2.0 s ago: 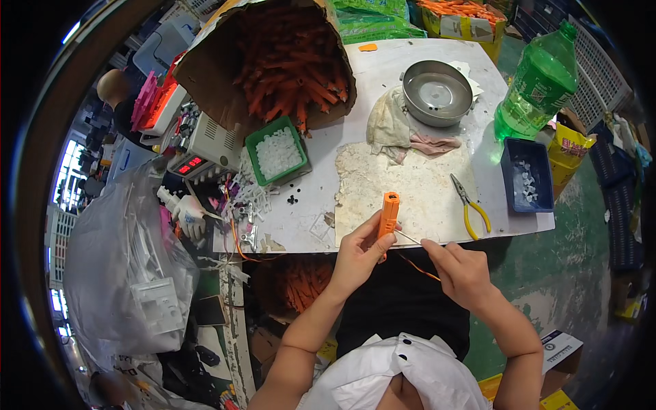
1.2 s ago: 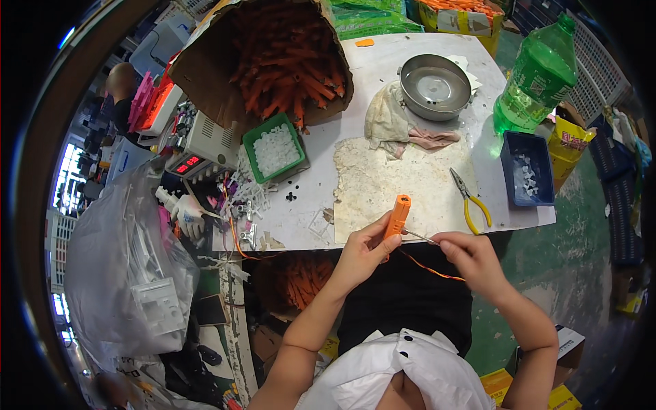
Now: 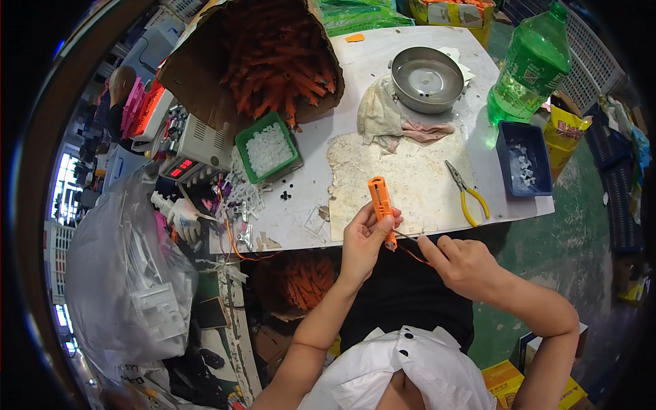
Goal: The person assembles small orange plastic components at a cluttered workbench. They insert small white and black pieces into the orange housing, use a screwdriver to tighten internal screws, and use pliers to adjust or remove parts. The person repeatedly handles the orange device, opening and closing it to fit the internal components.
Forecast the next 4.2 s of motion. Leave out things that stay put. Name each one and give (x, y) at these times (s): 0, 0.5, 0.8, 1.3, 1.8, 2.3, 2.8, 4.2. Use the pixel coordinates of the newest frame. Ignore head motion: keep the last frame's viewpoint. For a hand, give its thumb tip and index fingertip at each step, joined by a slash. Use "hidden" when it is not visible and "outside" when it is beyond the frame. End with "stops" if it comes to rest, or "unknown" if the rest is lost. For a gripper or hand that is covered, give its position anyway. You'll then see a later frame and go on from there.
orange plastic housing base with mechanism: (381, 212) (376, 205) (371, 199) (374, 200) (388, 218) (383, 220) (382, 221) (370, 226)
orange plastic housing cover: (385, 210) (381, 202) (374, 195) (374, 193) (390, 203) (411, 176) stops
small screwdriver with clear and blue handle: (413, 239) (423, 235) (415, 225) (436, 147) stops
small silver motor: hidden hidden hidden hidden (365, 219) (366, 223) (367, 224) (351, 228)
left hand: (389, 217)/(387, 201) (382, 208)/(385, 192) (371, 198)/(377, 186) (371, 201)/(371, 180) (352, 233)/(340, 208) (363, 233)/(361, 216) (361, 233)/(362, 218) (349, 235)/(347, 223)
right hand: (435, 258)/(426, 246) (432, 233)/(422, 242) (435, 244)/(427, 227) (388, 217)/(387, 194) (406, 218)/(402, 198) (388, 232)/(386, 215) (387, 233)/(385, 217) (385, 230)/(389, 222)

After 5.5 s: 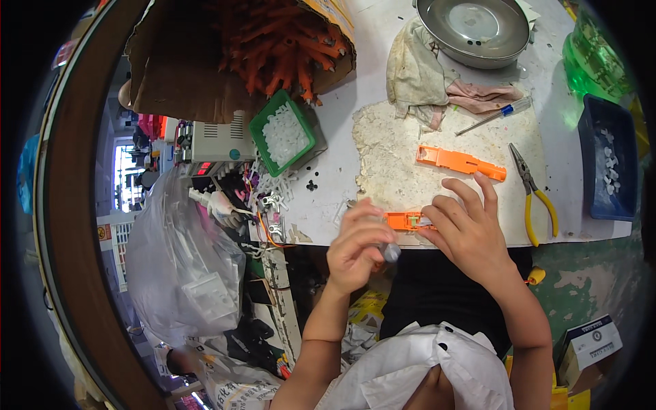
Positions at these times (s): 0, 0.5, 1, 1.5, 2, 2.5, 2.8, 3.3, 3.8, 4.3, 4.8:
orange plastic housing base with mechanism: (415, 221) (419, 221) (423, 221) (427, 223) (429, 224) (426, 225) (428, 222) (429, 224) (426, 218) stops
small silver motor: (391, 252) (395, 221) (398, 223) hidden hidden hidden hidden hidden hidden (391, 218) (391, 218)
small greenish plastic gear: (413, 219) (413, 219) (413, 219) (413, 219) (413, 219) (413, 219) (414, 219) (419, 236) (424, 255) (480, 308) (545, 258)
orange wire with yellow clip: (471, 283) (471, 283) (471, 283) (471, 283) (471, 283) (471, 283) (471, 283) (471, 283) (471, 283) (487, 280) (516, 297)
left hand: (386, 257)/(391, 237) (398, 226)/(392, 212) (403, 230)/(397, 213) (406, 235)/(401, 217) (404, 240)/(403, 221) (401, 240)/(402, 221) (405, 237)/(405, 217) (405, 231)/(408, 214) (417, 255)/(411, 246) (471, 303)/(472, 300) (535, 256)/(533, 247)
right hand: (426, 233)/(435, 216) (427, 233)/(435, 214) (431, 230)/(435, 211) (439, 239)/(443, 216) (446, 242)/(446, 217) (442, 241)/(443, 218) (444, 239)/(444, 217) (426, 233)/(424, 210) (422, 264)/(427, 242) (496, 289)/(495, 290) (548, 301)/(541, 299)

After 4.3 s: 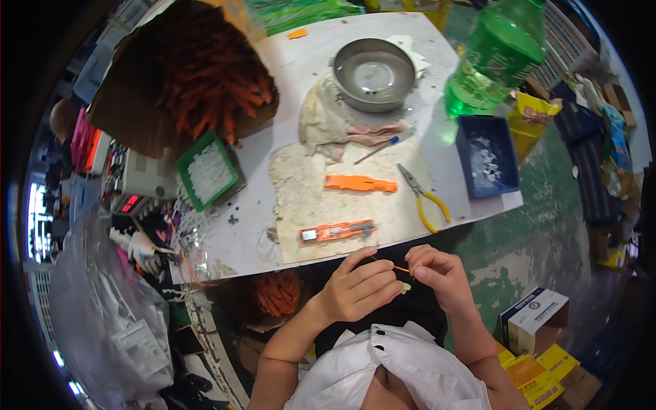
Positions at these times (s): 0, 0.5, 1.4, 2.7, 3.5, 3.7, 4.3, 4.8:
small greenish plastic gear: (405, 288) (445, 233) hidden hidden hidden hidden hidden hidden
orange wire with yellow clip: (403, 270) (434, 275) (388, 288) (372, 279) (418, 279) stops
left hand: (395, 289)/(396, 284) (437, 234)/(432, 229) (216, 182)/(213, 177) (348, 275)/(364, 262) (344, 280)/(355, 270) (346, 281)/(356, 269) (346, 278)/(349, 259) (346, 277)/(347, 258)
right hand: (413, 272)/(412, 274) (460, 263)/(454, 266) (422, 268)/(419, 267) (374, 280)/(375, 275) (355, 287)/(357, 279) (361, 278)/(358, 272) (354, 282)/(356, 270) (354, 280)/(357, 270)

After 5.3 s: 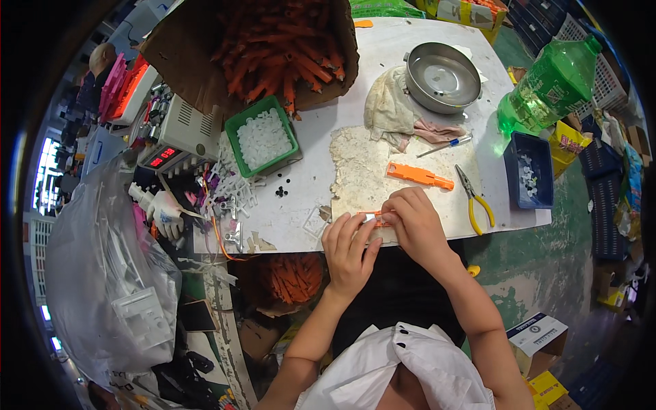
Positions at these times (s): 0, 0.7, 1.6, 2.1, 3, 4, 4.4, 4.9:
orange plastic housing base with mechanism: (385, 219) (388, 220) (390, 224) (390, 223) (392, 222) (407, 224) stops
small white plastic gear: (392, 244) (380, 215) stops
left hand: (376, 236)/(371, 220) (376, 237)/(379, 221) (375, 244)/(387, 229) (382, 242)/(390, 229) (385, 241)/(392, 228) (395, 242)/(398, 227) (391, 242)/(394, 224) (390, 240)/(396, 226)
right hand: (389, 215)/(389, 210) (389, 211)/(389, 201) (405, 230)/(406, 220) (406, 228)/(409, 218) (409, 225)/(411, 217) (444, 231)/(446, 216) (445, 224)/(444, 216) (449, 223)/(449, 216)

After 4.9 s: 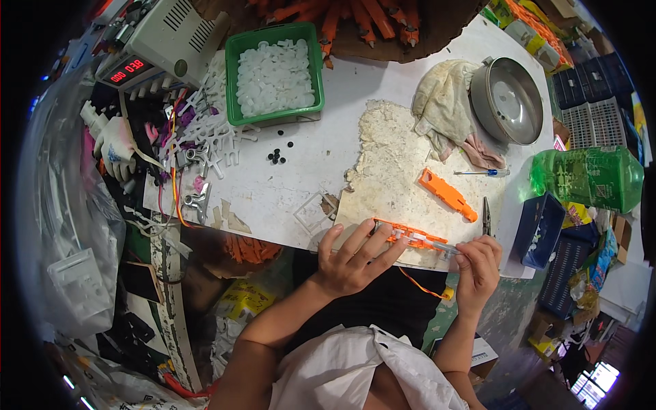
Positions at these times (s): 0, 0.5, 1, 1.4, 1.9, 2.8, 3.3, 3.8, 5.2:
orange plastic housing base with mechanism: (413, 237) (413, 236) (415, 241) (415, 249) (413, 257) (407, 248) (407, 234) (406, 231) (401, 224)
orange plastic housing cover: (448, 195) (448, 195) (448, 195) (448, 195) (448, 195) (448, 195) (448, 195) (434, 205) (402, 218)
left hand: (388, 249)/(404, 239) (388, 250)/(403, 239) (393, 255)/(404, 244) (396, 262)/(405, 247) (396, 270)/(404, 252) (390, 262)/(400, 246) (378, 246)/(397, 235) (374, 240)/(368, 215) (375, 222)/(379, 206)
right hand: (456, 253)/(460, 248) (452, 252)/(457, 246) (453, 255)/(457, 251) (454, 262)/(458, 258) (450, 265)/(455, 262) (440, 260)/(447, 249) (440, 251)/(452, 235) (435, 224)/(445, 203) (420, 226)/(435, 211)

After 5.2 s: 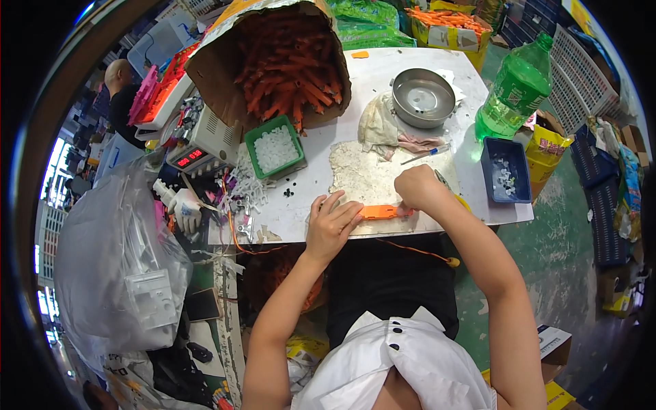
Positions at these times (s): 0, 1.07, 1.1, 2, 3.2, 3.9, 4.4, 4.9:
orange plastic housing base with mechanism: (384, 216) (377, 213) (380, 214) (383, 207) (371, 221) (380, 213) (394, 229) (407, 250)
orange plastic housing cover: (383, 211) (377, 208) (380, 208) (383, 203) (370, 216) (380, 209) (394, 225) (405, 247)
left hand: (361, 217)/(360, 206) (357, 211)/(347, 198) (357, 212)/(347, 199) (367, 206)/(352, 200) (358, 218)/(340, 221) (352, 221)/(343, 211) (376, 231)/(372, 219) (402, 258)/(395, 246)
right hand: (404, 215)/(411, 200) (400, 219)/(417, 211) (402, 219)/(419, 211) (405, 204)/(419, 198) (385, 215)/(386, 208) (393, 213)/(404, 197) (406, 233)/(406, 223) (417, 241)/(409, 236)

